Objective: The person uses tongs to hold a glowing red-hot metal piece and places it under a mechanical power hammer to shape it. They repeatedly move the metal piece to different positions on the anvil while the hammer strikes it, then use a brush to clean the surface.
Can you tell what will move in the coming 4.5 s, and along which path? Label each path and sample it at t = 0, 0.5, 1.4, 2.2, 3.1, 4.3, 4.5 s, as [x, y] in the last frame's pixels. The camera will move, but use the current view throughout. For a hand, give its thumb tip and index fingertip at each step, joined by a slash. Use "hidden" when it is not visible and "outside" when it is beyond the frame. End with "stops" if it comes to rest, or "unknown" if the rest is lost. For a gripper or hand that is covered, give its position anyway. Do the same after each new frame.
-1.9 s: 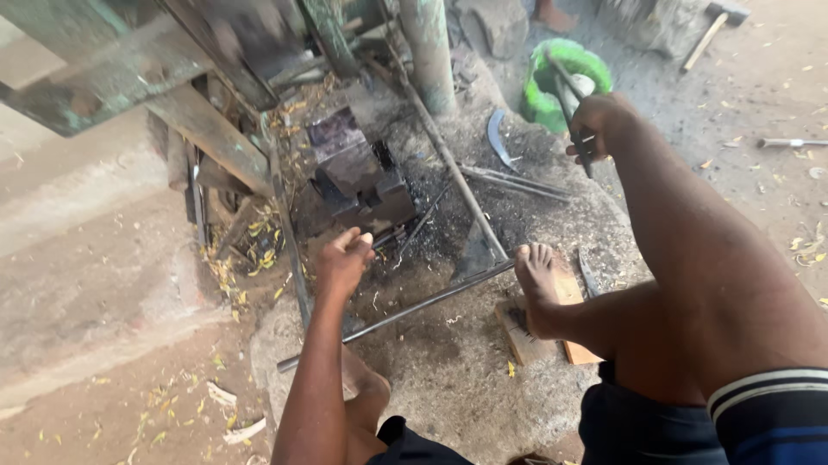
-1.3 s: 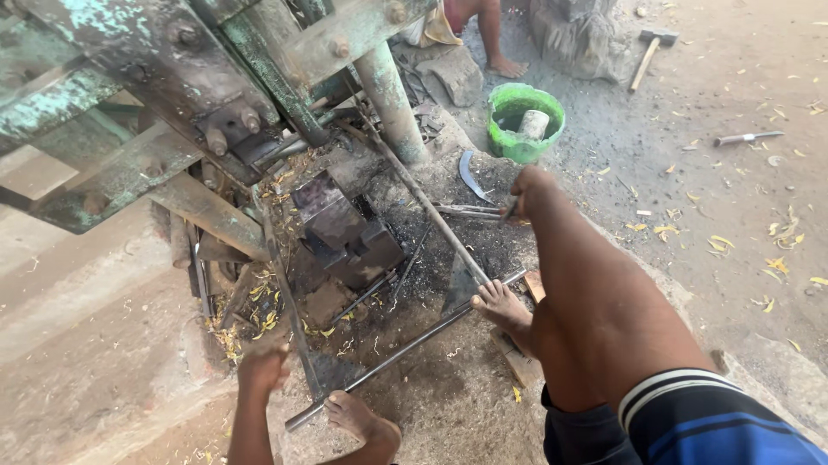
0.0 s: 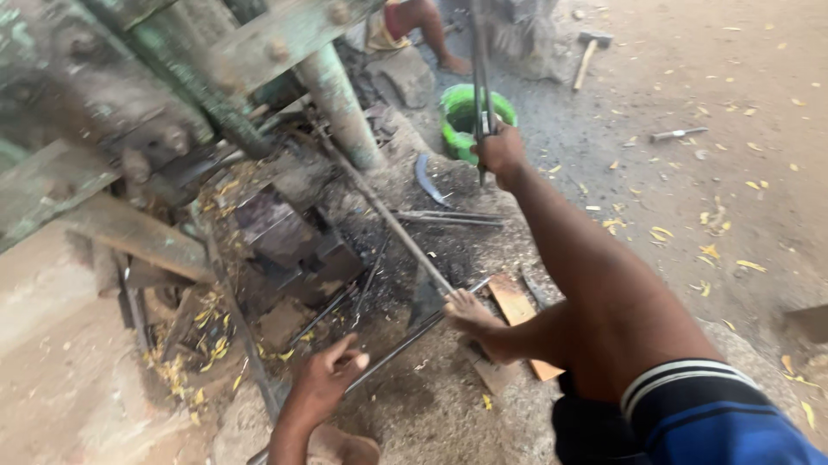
long metal tongs: [483, 84] [445, 211] [396, 210] [404, 235] [375, 247] [354, 259] [352, 250]
red-hot curved metal blade: hidden [416, 158] hidden [361, 193] [291, 212] [282, 214] [260, 207]
left hand: [365, 361]/[351, 335] [371, 410]/[358, 373] outside [382, 390]/[364, 356] [401, 372]/[382, 338] [397, 347]/[378, 322] [395, 336]/[378, 311]
right hand: [479, 143]/[475, 137] [452, 242]/[444, 235] [401, 231]/[399, 227] [441, 256]/[431, 244] [410, 269]/[395, 256] [361, 280]/[354, 282] [370, 288]/[372, 285]

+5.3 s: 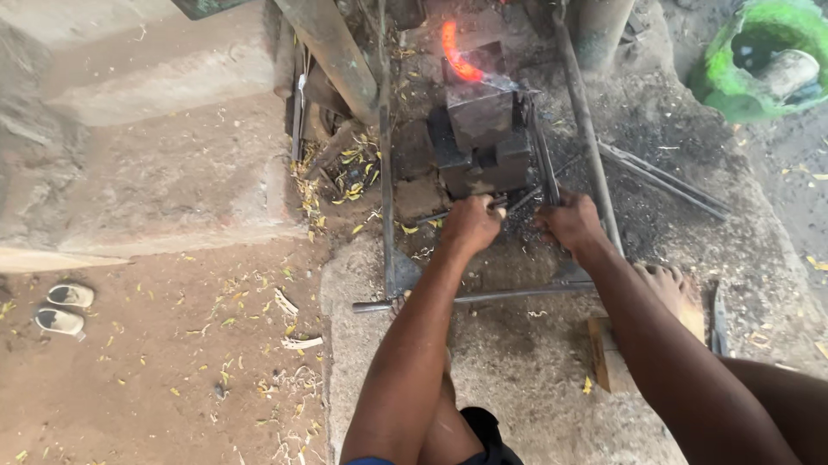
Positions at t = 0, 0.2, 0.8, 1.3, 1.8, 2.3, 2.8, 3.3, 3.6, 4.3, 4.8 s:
long metal tongs: [543, 161] [538, 161] [531, 163] [521, 158] [533, 153] [553, 149] [581, 164] [602, 171] [611, 180] [592, 172] [575, 165]
red-hot curved metal blade: [463, 68] [468, 70] [459, 69] [469, 73] [483, 70] [487, 52] [502, 66] [501, 79] [505, 88] [492, 87] [478, 79]
left hand: [501, 214]/[495, 207] [505, 215]/[497, 208] [534, 199]/[523, 212] [526, 194]/[527, 196] [539, 193]/[542, 195] [563, 190]/[564, 196] [596, 197]/[595, 204] [628, 210]/[627, 224] [643, 216]/[641, 230] [621, 206]/[621, 219] [600, 202]/[604, 215]
right hand: [540, 213]/[540, 196] [533, 216]/[535, 203] [524, 214]/[524, 204] [505, 207]/[510, 208] [518, 201]/[525, 197] [540, 200]/[545, 201] [569, 214]/[574, 214] [610, 227]/[607, 236] [626, 235]/[625, 247] [602, 224]/[601, 234] [586, 218]/[586, 226]

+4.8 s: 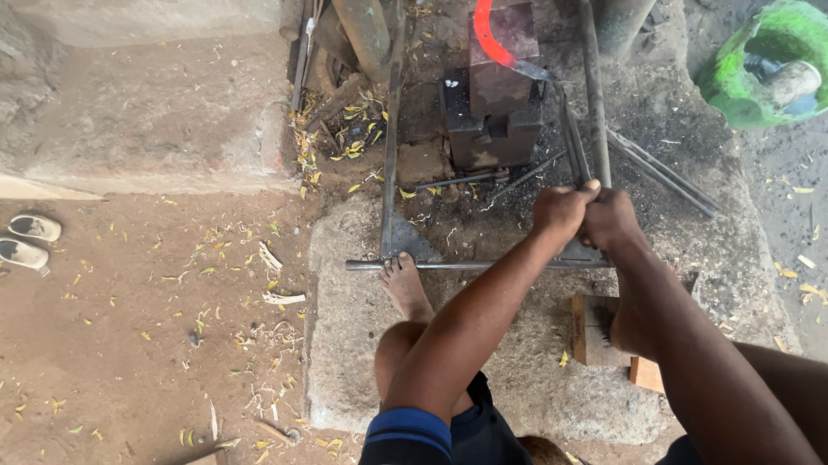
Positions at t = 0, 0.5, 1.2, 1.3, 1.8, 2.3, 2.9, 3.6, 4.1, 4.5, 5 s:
long metal tongs: [574, 149] [565, 144] [545, 131] [546, 131] [556, 139] [569, 140] [585, 139] [615, 155] [606, 150] [585, 146] [569, 137]
red-hot curved metal blade: [493, 48] [490, 46] [482, 35] [506, 56] [482, 47] [490, 48] [493, 52] [512, 58] [512, 56] [509, 57] [495, 47]
left hand: [593, 186]/[594, 200] [581, 180]/[581, 193] [555, 164]/[554, 182] [556, 163]/[551, 184] [568, 173]/[564, 192] [584, 175]/[582, 195] [614, 175]/[611, 196] [648, 190]/[643, 209] [633, 188]/[628, 212] [604, 181]/[601, 197] [586, 172]/[582, 197]
right hand: [578, 200]/[576, 209] [560, 196]/[560, 205] [533, 181]/[535, 185] [534, 182]/[534, 189] [547, 193]/[547, 199] [562, 191]/[562, 201] [593, 193]/[592, 206] [630, 211]/[625, 220] [609, 210]/[610, 222] [582, 199]/[583, 207] [561, 193]/[561, 202]

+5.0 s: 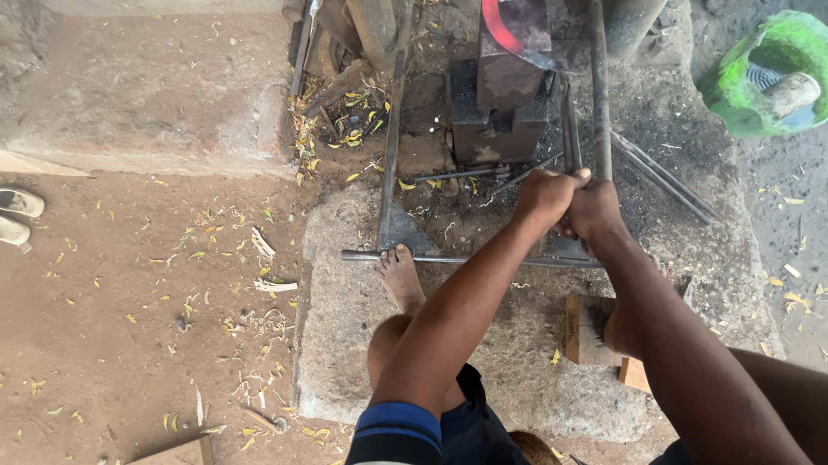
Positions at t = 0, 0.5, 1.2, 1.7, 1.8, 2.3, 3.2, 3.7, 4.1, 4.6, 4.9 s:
long metal tongs: [571, 136] [558, 132] [566, 124] [557, 126] [556, 124] [565, 123] [596, 152] [611, 158] [615, 169] [594, 161] [586, 158]
red-hot curved metal blade: [503, 37] [494, 35] [514, 27] [514, 28] [517, 22] [528, 22] [538, 49] [533, 51] [533, 61] [526, 62] [516, 55]
left hand: [586, 171]/[580, 196] [568, 168]/[564, 187] [570, 163]/[562, 178] [567, 166]/[560, 176] [558, 159]/[555, 171] [563, 163]/[556, 177] [609, 189]/[603, 201] [636, 193]/[623, 213] [644, 208]/[631, 229] [617, 198]/[605, 218] [609, 194]/[596, 217]
right hand: [560, 191]/[558, 200] [543, 188]/[542, 195] [543, 173]/[544, 181] [542, 178]/[544, 183] [543, 179]/[547, 175] [541, 180]/[547, 178] [583, 208]/[588, 211] [614, 217]/[612, 229] [621, 234]/[618, 248] [588, 220]/[591, 226] [580, 215]/[585, 224]

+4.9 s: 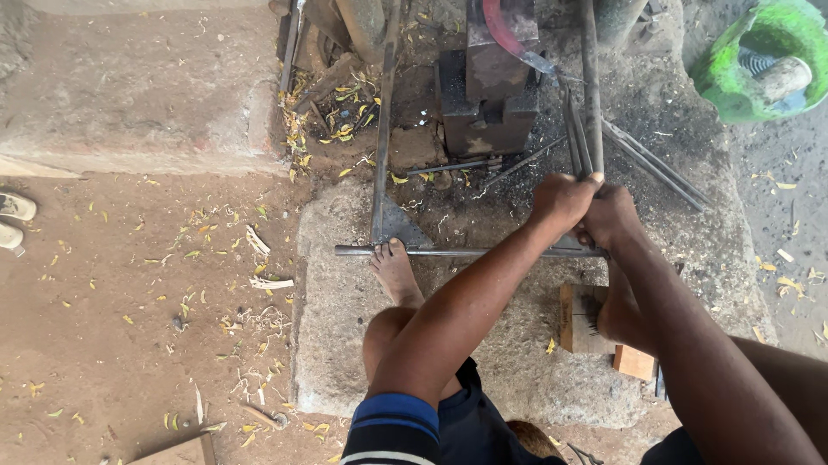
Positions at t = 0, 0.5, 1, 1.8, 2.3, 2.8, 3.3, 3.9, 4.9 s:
long metal tongs: [576, 142] [570, 136] [557, 129] [554, 129] [569, 131] [574, 133] [598, 155] [579, 140] [552, 123]
red-hot curved metal blade: [503, 39] [499, 36] [493, 32] [492, 33] [494, 36] [487, 39] [521, 46] [514, 34] [512, 32]
left hand: [598, 177]/[587, 202] [589, 171]/[582, 196] [575, 161]/[568, 187] [568, 159]/[561, 180] [591, 166]/[585, 190] [603, 164]/[595, 187] [618, 195]/[606, 219] [597, 176]/[588, 197] [562, 157]/[553, 175]
right hand: [570, 199]/[576, 209] [561, 199]/[566, 206] [542, 188]/[549, 192] [541, 183]/[545, 189] [567, 193]/[571, 207] [582, 191]/[582, 206] [596, 220]/[592, 235] [567, 200]/[568, 211] [530, 180]/[532, 186]

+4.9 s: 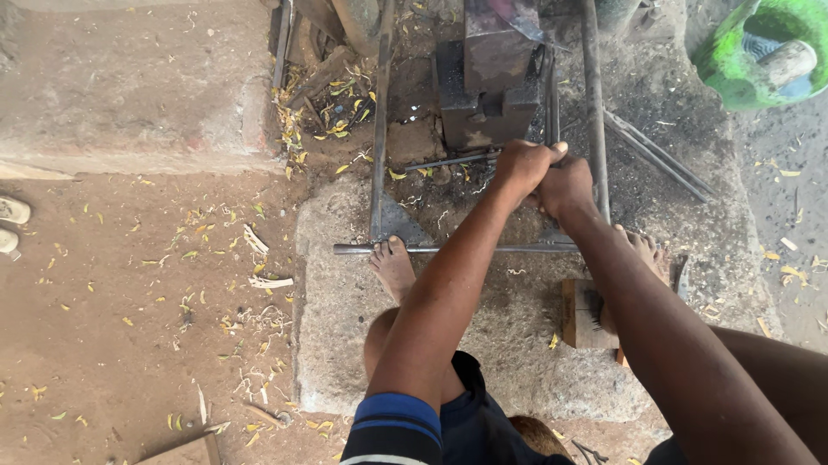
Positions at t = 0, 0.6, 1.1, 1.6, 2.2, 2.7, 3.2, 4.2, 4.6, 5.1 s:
long metal tongs: [552, 110] [546, 101] [537, 85] [546, 89] [556, 94] [578, 105] [597, 126] [557, 119] [547, 107] [542, 94]
red-hot curved metal blade: [510, 15] [522, 17] [515, 6] [516, 5] outside [511, 6] [519, 25] [520, 23] [521, 24] [526, 19]
left hand: [562, 146]/[554, 164] [552, 140]/[547, 156] [543, 120]/[533, 138] [549, 126]/[540, 145] [566, 132]/[555, 151] [589, 145]/[581, 166] [618, 165]/[607, 188] [562, 160]/[551, 175] [550, 144]/[542, 165] [547, 132]/[538, 149]
right hand: [530, 170]/[532, 176] [525, 155]/[529, 164] [510, 144]/[519, 154] [522, 147]/[530, 149] [532, 157]/[544, 162] [557, 172]/[566, 182] [590, 190]/[594, 202] [532, 178]/[534, 188] [520, 165]/[530, 171] [514, 151]/[525, 157]

